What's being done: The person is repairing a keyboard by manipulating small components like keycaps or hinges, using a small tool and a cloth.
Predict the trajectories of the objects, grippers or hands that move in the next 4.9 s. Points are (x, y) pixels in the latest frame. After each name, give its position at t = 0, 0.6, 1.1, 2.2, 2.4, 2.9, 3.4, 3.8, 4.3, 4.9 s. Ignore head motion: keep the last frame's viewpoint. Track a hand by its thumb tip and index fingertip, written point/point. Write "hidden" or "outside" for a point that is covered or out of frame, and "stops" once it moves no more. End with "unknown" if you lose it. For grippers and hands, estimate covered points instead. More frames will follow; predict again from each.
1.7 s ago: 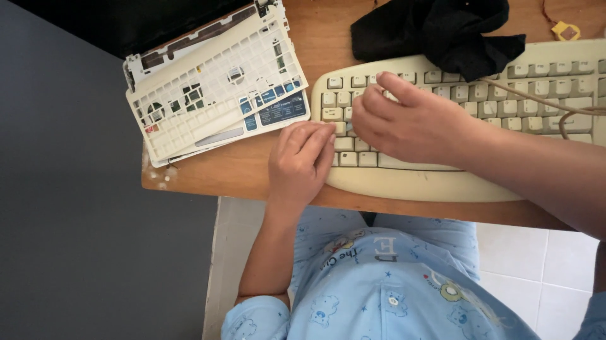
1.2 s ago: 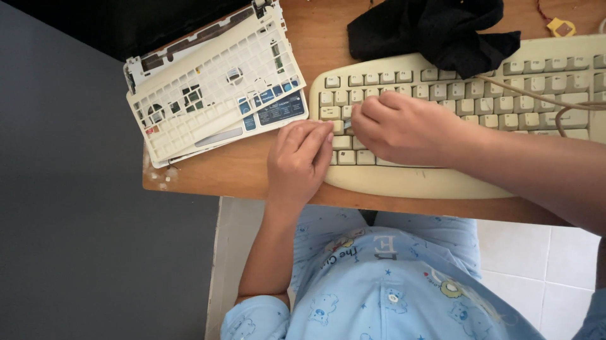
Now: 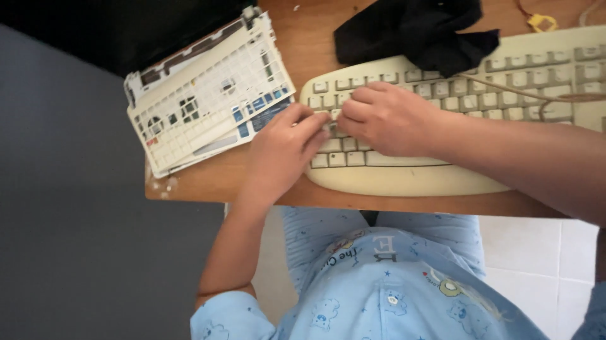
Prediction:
black cloth: (421, 33) (421, 33) (374, 33) (360, 71) (389, 25) outside (366, 83) (371, 84) (369, 88) (413, 24)
beige keycap: (329, 127) (313, 88) (323, 42) (350, 78) (341, 52) (341, 56) (342, 59) (342, 61) (343, 65) (340, 70)
left hand: (326, 132)/(327, 119) (301, 83)/(313, 71) (326, 58)/(323, 20) (350, 83)/(356, 68) (347, 65)/(339, 38) (345, 66)/(332, 24) (357, 94)/(321, 34) (355, 88)/(310, 28) (349, 76)/(323, 25) (333, 75)/(341, 58)
right hand: (345, 127)/(352, 121) (353, 97)/(381, 96) (390, 46)/outside (372, 76)/(369, 58) (406, 3)/outside (392, 27)/(388, 12) (363, 70)/(359, 48) (368, 62)/(365, 35) (367, 62)/(362, 44) outside

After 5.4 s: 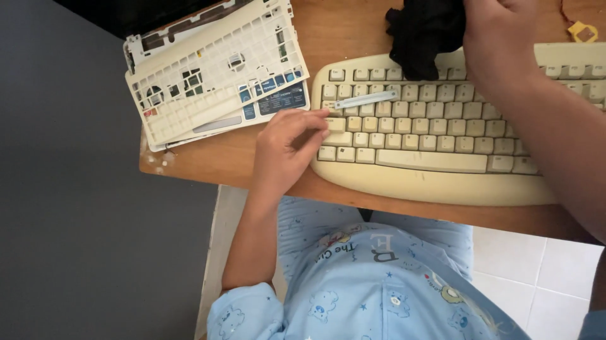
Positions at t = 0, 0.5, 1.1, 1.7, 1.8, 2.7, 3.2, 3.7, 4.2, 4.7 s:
black cloth: (426, 33) (419, 38) (412, 40) (409, 43) (409, 43) (401, 31) (415, 13) stops
pale blue flat pry tool: (365, 99) (365, 99) (365, 99) (365, 99) (365, 99) (365, 99) (348, 104) (347, 109) (340, 104) hidden
left hand: (329, 133)/(328, 130) (328, 128)/(334, 122) (333, 128)/(338, 126) (329, 129)/(337, 126) (332, 134)/(338, 127) (348, 151)/(334, 129) (319, 119)/(324, 109) (323, 115)/(325, 103) stops
right hand: outside/(499, 11) outside/(483, 15) outside/(468, 15) outside/(451, 21) outside/(447, 22) (411, 22)/outside (365, 96)/(362, 98) (371, 97)/(360, 96) (378, 89)/(345, 93) (353, 111)/(344, 104)

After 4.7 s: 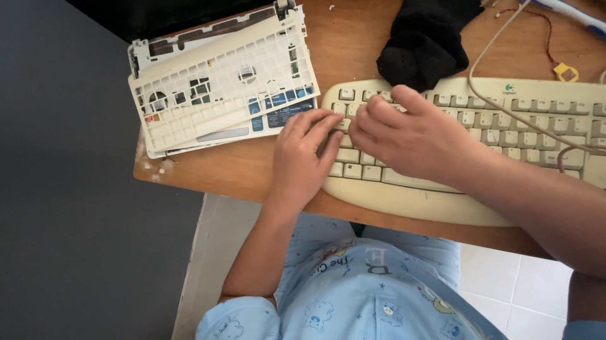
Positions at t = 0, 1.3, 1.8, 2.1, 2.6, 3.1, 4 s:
pale blue flat pry tool: hidden hidden hidden hidden (364, 127) (362, 123) (359, 115)
right hand: (371, 128)/(361, 121) (383, 123)/(373, 118) (376, 129)/(373, 124) (371, 130)/(373, 127) (376, 119)/(378, 120) (373, 122)/(375, 120) (372, 111)/(372, 103)

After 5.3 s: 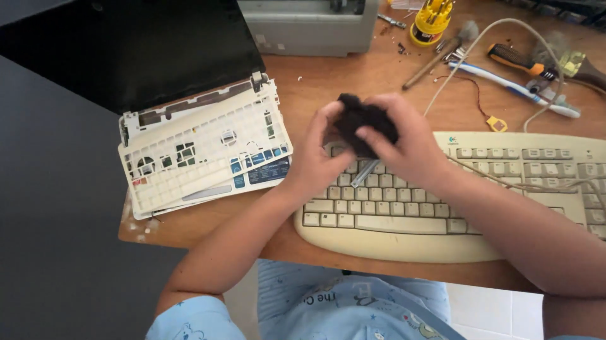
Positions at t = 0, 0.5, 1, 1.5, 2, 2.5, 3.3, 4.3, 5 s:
black cloth: (365, 123) (371, 119) (377, 123) (378, 129) (388, 97) (386, 99) (387, 105) stops
beige keycap: hidden (360, 141) (352, 129) (362, 140) (347, 123) (322, 171) (318, 179) stops
left hand: (355, 151)/(346, 104) (362, 147)/(338, 94) (362, 143)/(338, 88) (357, 146)/(334, 96) (344, 132)/(351, 119) (321, 178)/(325, 166) (310, 182)/(315, 177) (315, 183)/(317, 179) (316, 181)/(305, 191)
right hand: (362, 132)/(365, 102) (367, 121)/(370, 98) (359, 135)/(370, 98) (372, 120)/(375, 99) (400, 83)/(411, 65) (401, 81)/(411, 72) (397, 88)/(402, 67) (394, 92)/(400, 71) (392, 95)/(398, 81)

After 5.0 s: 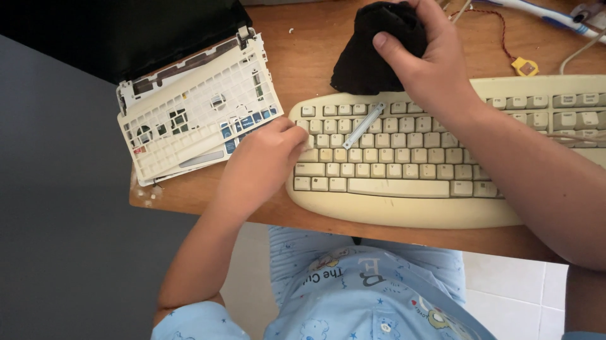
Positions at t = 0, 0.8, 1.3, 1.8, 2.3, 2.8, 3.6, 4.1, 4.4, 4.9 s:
black cloth: (373, 54) (372, 53) (373, 55) (371, 54) (370, 57) (369, 60) (368, 63) (370, 65) stops
left hand: (303, 142)/(290, 153) (293, 147)/(290, 154) (284, 156)/(305, 136) (278, 160)/(303, 132) (283, 157)/(301, 146) (283, 164)/(300, 154) (293, 150)/(296, 139) (295, 147)/(300, 141) stops
right hand: (380, 36)/(386, 18) (378, 38)/(387, 20) (377, 41)/(386, 22) (375, 45)/(384, 22) (373, 46)/(382, 26) (371, 49)/(381, 33) (370, 53)/(374, 28) (369, 54)/(372, 34) (368, 56)/(373, 36) (366, 58)/(370, 42)

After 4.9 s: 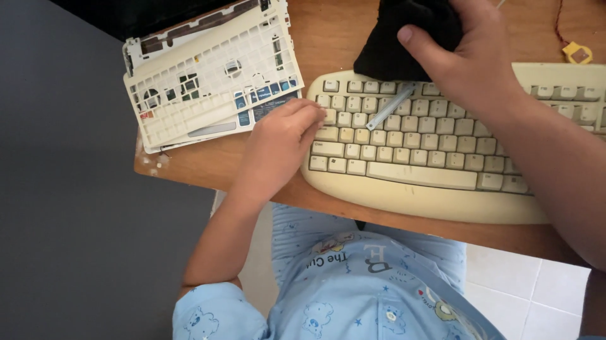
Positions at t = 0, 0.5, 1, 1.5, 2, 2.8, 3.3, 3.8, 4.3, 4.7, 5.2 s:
black cloth: (402, 42) (400, 41) (396, 42) (397, 41) (464, 1) (457, 11) stops
pale blue flat pry tool: (390, 107) (390, 107) (390, 107) (390, 107) (390, 107) (372, 97) (361, 92) (339, 99) hidden hidden hidden
beige keycap: (329, 116) (327, 118) (331, 116) (329, 118) (329, 117) (324, 102) (324, 102) hidden hidden hidden hidden
left hand: (319, 122)/(322, 121) (308, 124)/(316, 118) (307, 124)/(319, 129) (337, 137)/(324, 118) (344, 149)/(324, 121) (325, 114)/(329, 98) (321, 106)/(323, 97) (318, 110)/(319, 99) (317, 113)/(314, 99) (319, 111)/(315, 100) (319, 109)/(322, 93)
right hand: (407, 30)/(415, 10) (406, 29)/(414, 10) (402, 29)/(410, 14) (402, 33)/(406, 5) (443, 14)/outside (378, 98)/(371, 98) (363, 101)/(350, 90) (351, 93)/(350, 94) (345, 91)/(342, 97) (353, 97)/(354, 93) (351, 104)/(348, 99)

